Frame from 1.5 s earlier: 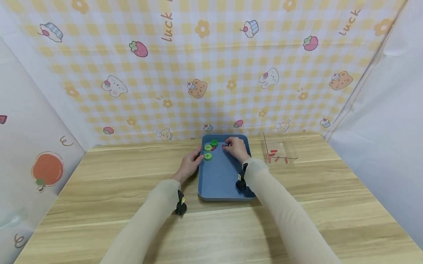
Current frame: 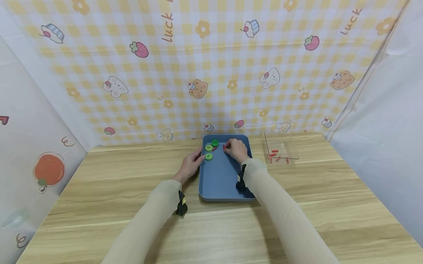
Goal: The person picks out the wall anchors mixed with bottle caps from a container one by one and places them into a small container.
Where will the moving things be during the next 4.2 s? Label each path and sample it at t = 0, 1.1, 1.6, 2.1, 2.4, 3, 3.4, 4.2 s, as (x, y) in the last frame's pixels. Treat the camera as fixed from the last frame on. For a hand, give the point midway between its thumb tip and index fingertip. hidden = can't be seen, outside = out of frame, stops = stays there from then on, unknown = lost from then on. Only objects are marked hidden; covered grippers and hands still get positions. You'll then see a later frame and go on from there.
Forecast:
red wall anchor: (226, 146) (225, 142) (232, 133) (253, 128) (266, 130) (281, 138) (282, 142) (272, 154)
right hand: (223, 150) (224, 142) (231, 134) (253, 128) (264, 129) (281, 138) (283, 142) (279, 143)

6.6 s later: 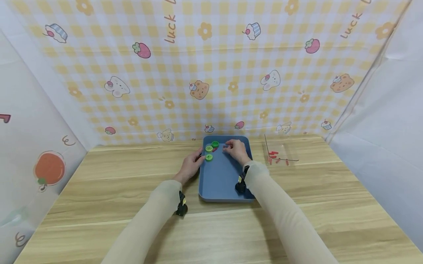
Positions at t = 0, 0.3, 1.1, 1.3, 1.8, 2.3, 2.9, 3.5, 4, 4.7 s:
red wall anchor: (224, 148) (224, 148) (224, 148) (224, 148) (224, 149) (222, 149) (223, 144) (234, 134) (252, 132) (273, 137)
right hand: (222, 146) (221, 147) (220, 149) (220, 149) (220, 150) (220, 151) (222, 145) (233, 135) (252, 133) (273, 139)

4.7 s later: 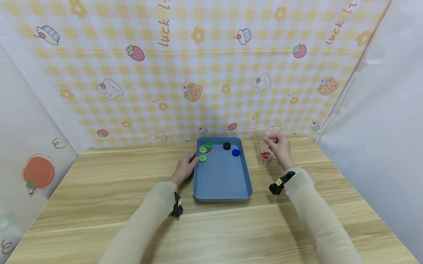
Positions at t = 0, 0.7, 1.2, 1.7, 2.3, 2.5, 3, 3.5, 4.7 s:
red wall anchor: (264, 138) (265, 147) (265, 154) hidden hidden hidden hidden hidden hidden
right hand: (264, 139) (266, 147) (264, 143) (235, 133) (215, 144) (212, 147) (207, 151) stops

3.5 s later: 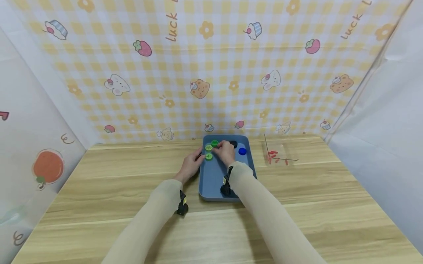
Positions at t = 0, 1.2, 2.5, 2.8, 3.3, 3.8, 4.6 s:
red wall anchor: (214, 148) (214, 148) (214, 148) (213, 149) (214, 148) (220, 145) (240, 134)
right hand: (212, 149) (211, 149) (211, 152) (212, 152) (214, 151) (220, 146) (240, 135)

